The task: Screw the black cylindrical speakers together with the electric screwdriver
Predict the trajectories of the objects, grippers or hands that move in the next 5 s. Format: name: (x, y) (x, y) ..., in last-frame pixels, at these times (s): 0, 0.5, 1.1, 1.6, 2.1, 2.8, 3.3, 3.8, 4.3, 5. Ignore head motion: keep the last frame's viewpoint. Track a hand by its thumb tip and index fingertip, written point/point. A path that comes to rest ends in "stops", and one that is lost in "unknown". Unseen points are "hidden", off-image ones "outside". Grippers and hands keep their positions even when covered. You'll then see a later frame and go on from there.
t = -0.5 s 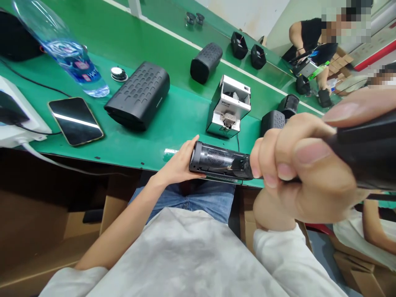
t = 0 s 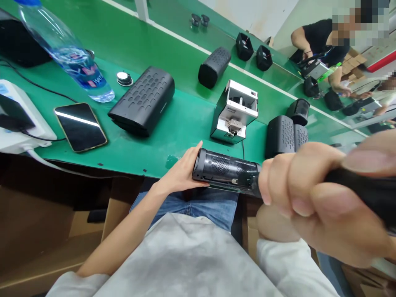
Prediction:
black electric screwdriver: hidden hidden (341, 52) (350, 63) (332, 57) hidden hidden (266, 173) (386, 64) (334, 74)

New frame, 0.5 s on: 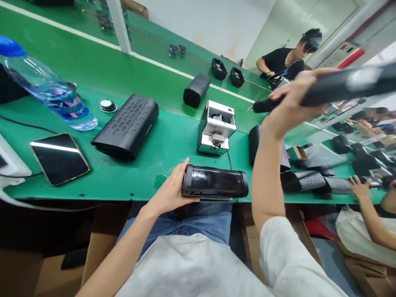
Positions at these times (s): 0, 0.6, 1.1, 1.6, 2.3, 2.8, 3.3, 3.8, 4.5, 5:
black electric screwdriver: hidden (279, 86) (283, 96) (274, 90) hidden hidden (235, 186) (295, 103) (276, 103) (290, 141)
left hand: (197, 198)/(189, 158) (197, 198)/(190, 158) (198, 198)/(190, 158) (198, 198)/(190, 158) (199, 200)/(191, 158) (202, 204)/(191, 158) (203, 207)/(191, 159) (199, 200)/(191, 159) stops

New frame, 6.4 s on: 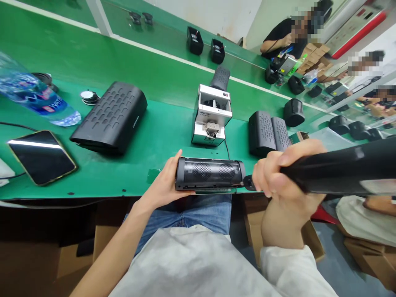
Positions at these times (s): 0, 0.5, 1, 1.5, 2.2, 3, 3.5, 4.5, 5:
black electric screwdriver: (309, 173) (274, 51) (332, 80) outside (332, 180) outside (269, 181) hidden hidden
black cylindrical speaker: (210, 175) (212, 175) (210, 174) (207, 173) (207, 177) (204, 185) (160, 58) (200, 78) (200, 78)
black cylindrical speaker: (220, 80) (220, 80) (220, 80) (220, 80) (220, 80) (220, 80) (220, 80) (220, 80) (245, 81)
left hand: (193, 190)/(182, 149) (193, 189)/(183, 149) (193, 188)/(183, 149) (194, 188)/(182, 149) (190, 188)/(181, 150) (183, 197)/(184, 166) (165, 81)/(120, 54) (247, 63)/(242, 58) unknown
right hand: (279, 180)/(297, 167) (255, 41)/(250, 53) (286, 59)/(300, 69) outside (291, 166)/(309, 172) outside (268, 175)/(265, 175) unknown

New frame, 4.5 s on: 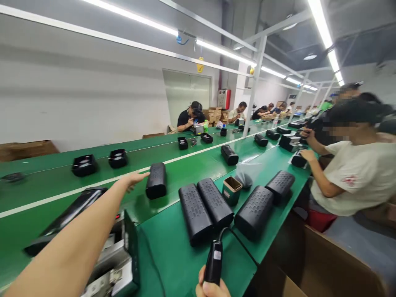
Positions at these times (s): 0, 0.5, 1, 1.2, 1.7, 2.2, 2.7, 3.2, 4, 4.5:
black electric screwdriver: hidden hidden outside outside outside hidden (33, 256) outside hidden hidden
black cylindrical speaker: (157, 180) (156, 177) (155, 173) (126, 276) outside outside outside outside outside outside

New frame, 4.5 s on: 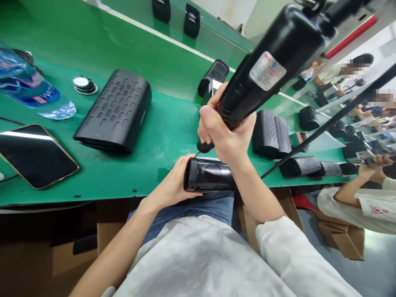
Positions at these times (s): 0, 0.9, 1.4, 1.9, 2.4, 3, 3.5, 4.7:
black electric screwdriver: (244, 92) (309, 67) (310, 87) (295, 98) (268, 111) (346, 95) (308, 70) (279, 96)
right hand: (193, 98)/(213, 109) (279, 61)/(290, 63) (292, 71)/(305, 68) (295, 58)/(283, 84) (224, 119)/(238, 116) (327, 65)/(352, 57) (290, 48)/(289, 60) (264, 69)/(270, 83)

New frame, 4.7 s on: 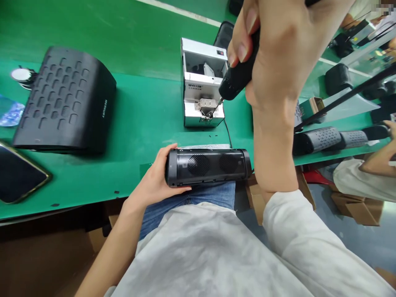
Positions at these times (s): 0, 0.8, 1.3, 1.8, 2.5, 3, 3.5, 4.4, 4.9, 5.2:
black electric screwdriver: (266, 33) (373, 99) (320, 100) (316, 107) outside outside outside (334, 102) (390, 55) outside

